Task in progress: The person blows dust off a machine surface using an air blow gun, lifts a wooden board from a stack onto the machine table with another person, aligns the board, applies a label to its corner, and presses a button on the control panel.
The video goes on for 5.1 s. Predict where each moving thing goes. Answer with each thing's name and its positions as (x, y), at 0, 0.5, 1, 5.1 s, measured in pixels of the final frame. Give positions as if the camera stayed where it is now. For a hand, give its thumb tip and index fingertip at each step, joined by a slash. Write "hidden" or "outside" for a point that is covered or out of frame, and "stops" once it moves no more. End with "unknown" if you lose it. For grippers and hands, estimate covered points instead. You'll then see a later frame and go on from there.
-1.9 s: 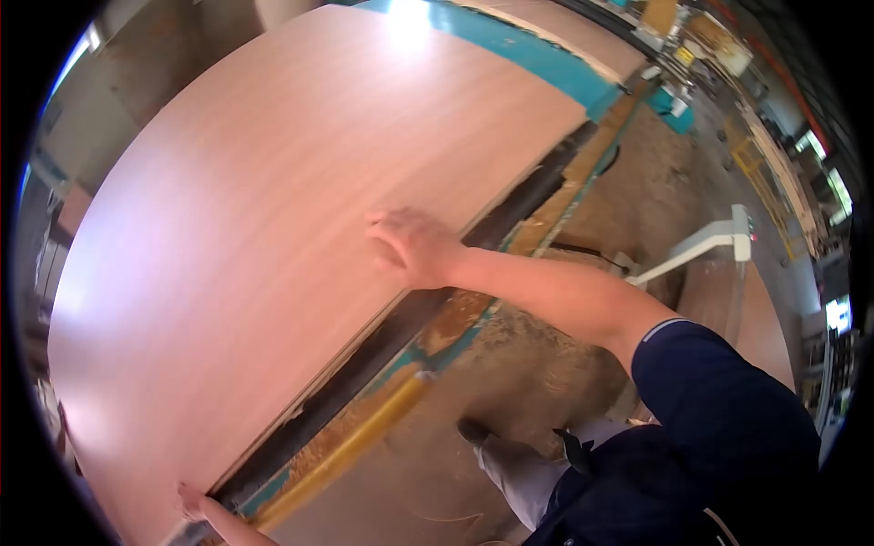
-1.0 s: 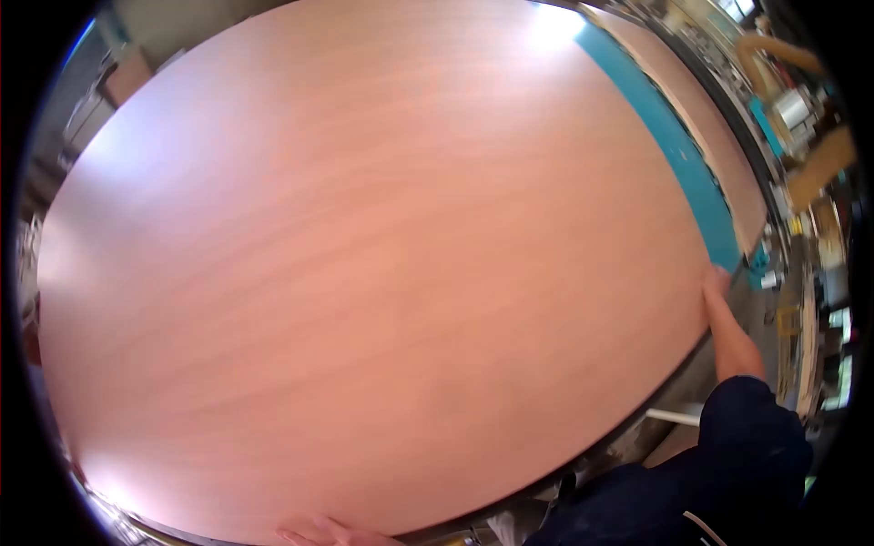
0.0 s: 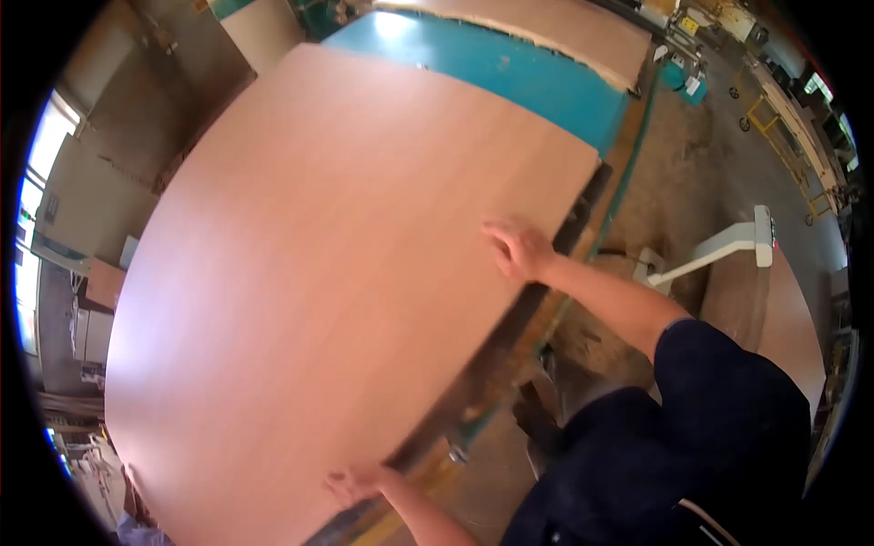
large wooden board: (321, 266) (231, 308) stops
left hand: (332, 468)/(326, 471) (498, 523)/(484, 523) (527, 516)/(524, 516) unknown
right hand: (501, 248)/(491, 232) (606, 357)/(596, 343) (651, 345)/(645, 335) (493, 480)/(478, 478)

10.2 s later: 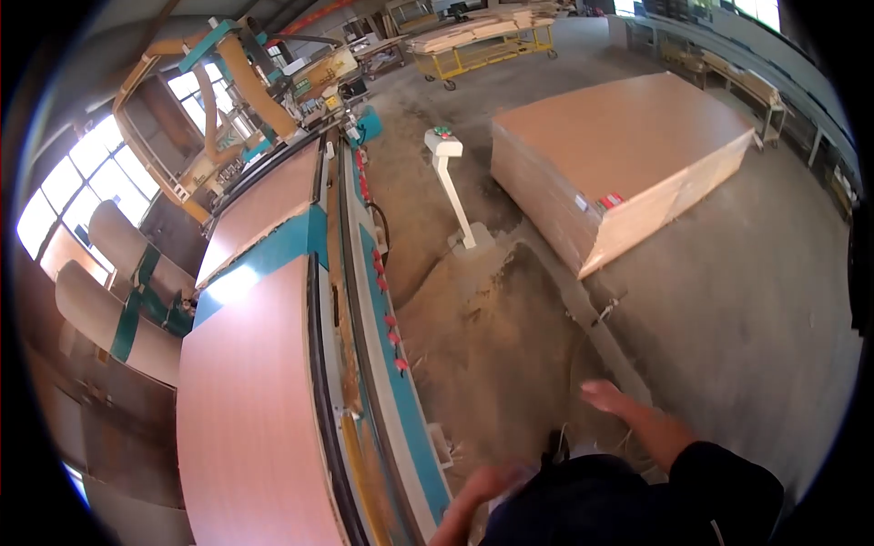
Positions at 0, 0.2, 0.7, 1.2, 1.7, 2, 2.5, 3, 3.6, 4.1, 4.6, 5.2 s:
large wooden board: (249, 409) (249, 409) (249, 409) (249, 409) (249, 409) (249, 409) (288, 393) (283, 389) (261, 396) (263, 393) (264, 393) (270, 405)
left hand: (519, 473)/(518, 466) (436, 401)/(433, 399) (410, 280)/(409, 278) (407, 283)/(404, 293) (329, 295)/(320, 298) (304, 331)/(287, 333) (302, 333)/(287, 332) (301, 332)/(287, 331) (303, 320)/(287, 324) (302, 320)/(286, 322) (301, 320)/(285, 321) (306, 332)/(289, 331)
right hand: (581, 395)/(585, 393) (519, 270)/(520, 267) (494, 191)/(498, 189) (446, 144)/(446, 130) (396, 172)/(390, 168) (318, 235)/(314, 235) (287, 273)/(291, 270) (286, 278)/(291, 275) (291, 279)/(294, 277) (290, 268)/(293, 267) (289, 273)/(292, 271) (291, 279)/(296, 276)

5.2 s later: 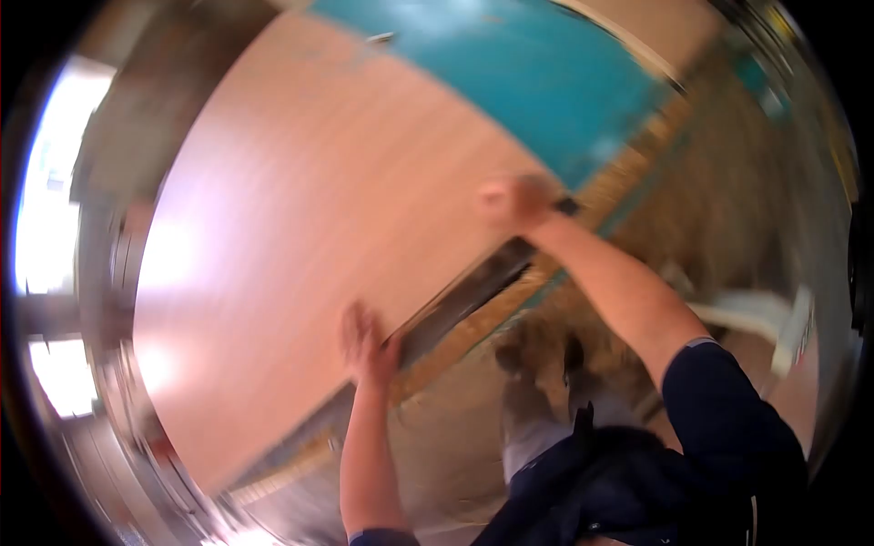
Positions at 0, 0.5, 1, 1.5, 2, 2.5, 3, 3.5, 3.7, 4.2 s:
large wooden board: (294, 246) (291, 209) (291, 209) (291, 209) (291, 209) (188, 471) (191, 473) (191, 470) stops
left hand: (396, 331)/(371, 309) (440, 524)/(436, 519) outside outside (239, 532)/(236, 530) (207, 493)/(201, 487) stops
right hand: (486, 195)/(499, 205) (412, 444)/(423, 446) (299, 520)/(301, 517) (227, 504)/(227, 503) (208, 482)/(202, 476) (206, 482)/(203, 478) (203, 486)/(202, 483) (201, 485)/(200, 481) stops

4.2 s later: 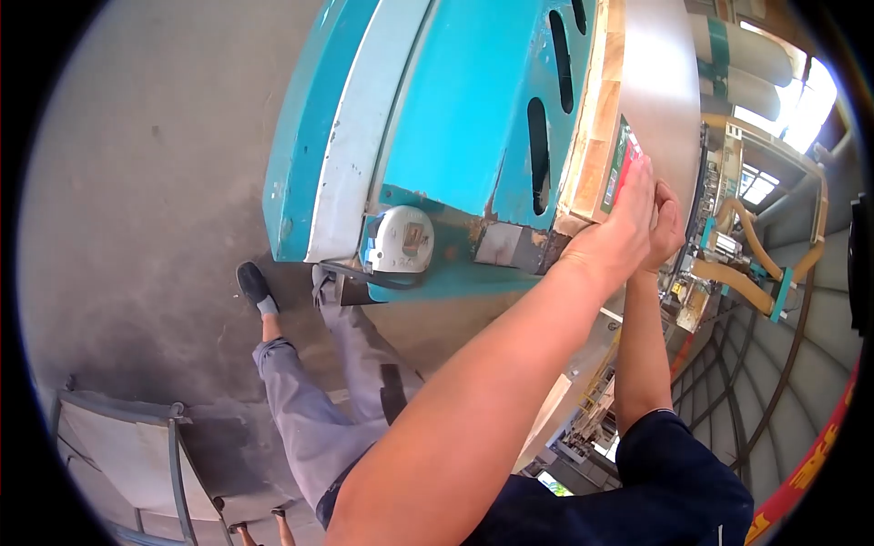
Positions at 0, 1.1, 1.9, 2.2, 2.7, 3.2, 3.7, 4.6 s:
large wooden board: (655, 89) (654, 81) (656, 89) (659, 109) (651, 75) (638, 64) (643, 76) (723, 176)
left hand: (626, 228)/(645, 185) (634, 232)/(647, 192) (633, 236)/(643, 201) (621, 237)/(631, 202) (624, 282)/(632, 274) (624, 281)/(638, 253) (616, 261)/(631, 227) (624, 241)/(642, 218)
right hand: (668, 201)/(658, 185) (667, 200)/(655, 184) (675, 207)/(662, 193) (671, 202)/(661, 189) (625, 215)/(611, 168) (611, 212)/(588, 189) (599, 223)/(577, 191) (663, 236)/(677, 219)

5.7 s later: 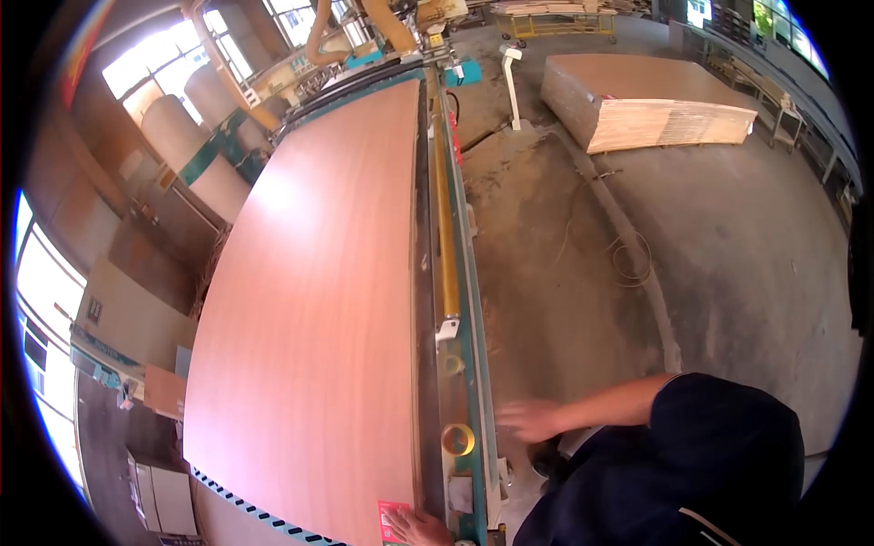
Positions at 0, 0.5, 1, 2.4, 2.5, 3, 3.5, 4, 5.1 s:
large wooden board: (321, 293) (321, 293) (321, 293) (321, 293) (321, 293) (321, 293) (387, 85) (385, 90) (383, 92)
left hand: (416, 509)/(401, 506) (415, 383)/(392, 381) (406, 262)/(390, 262) unknown
right hand: (523, 431)/(505, 421) (621, 355)/(621, 354) (614, 241)/(616, 244) unknown

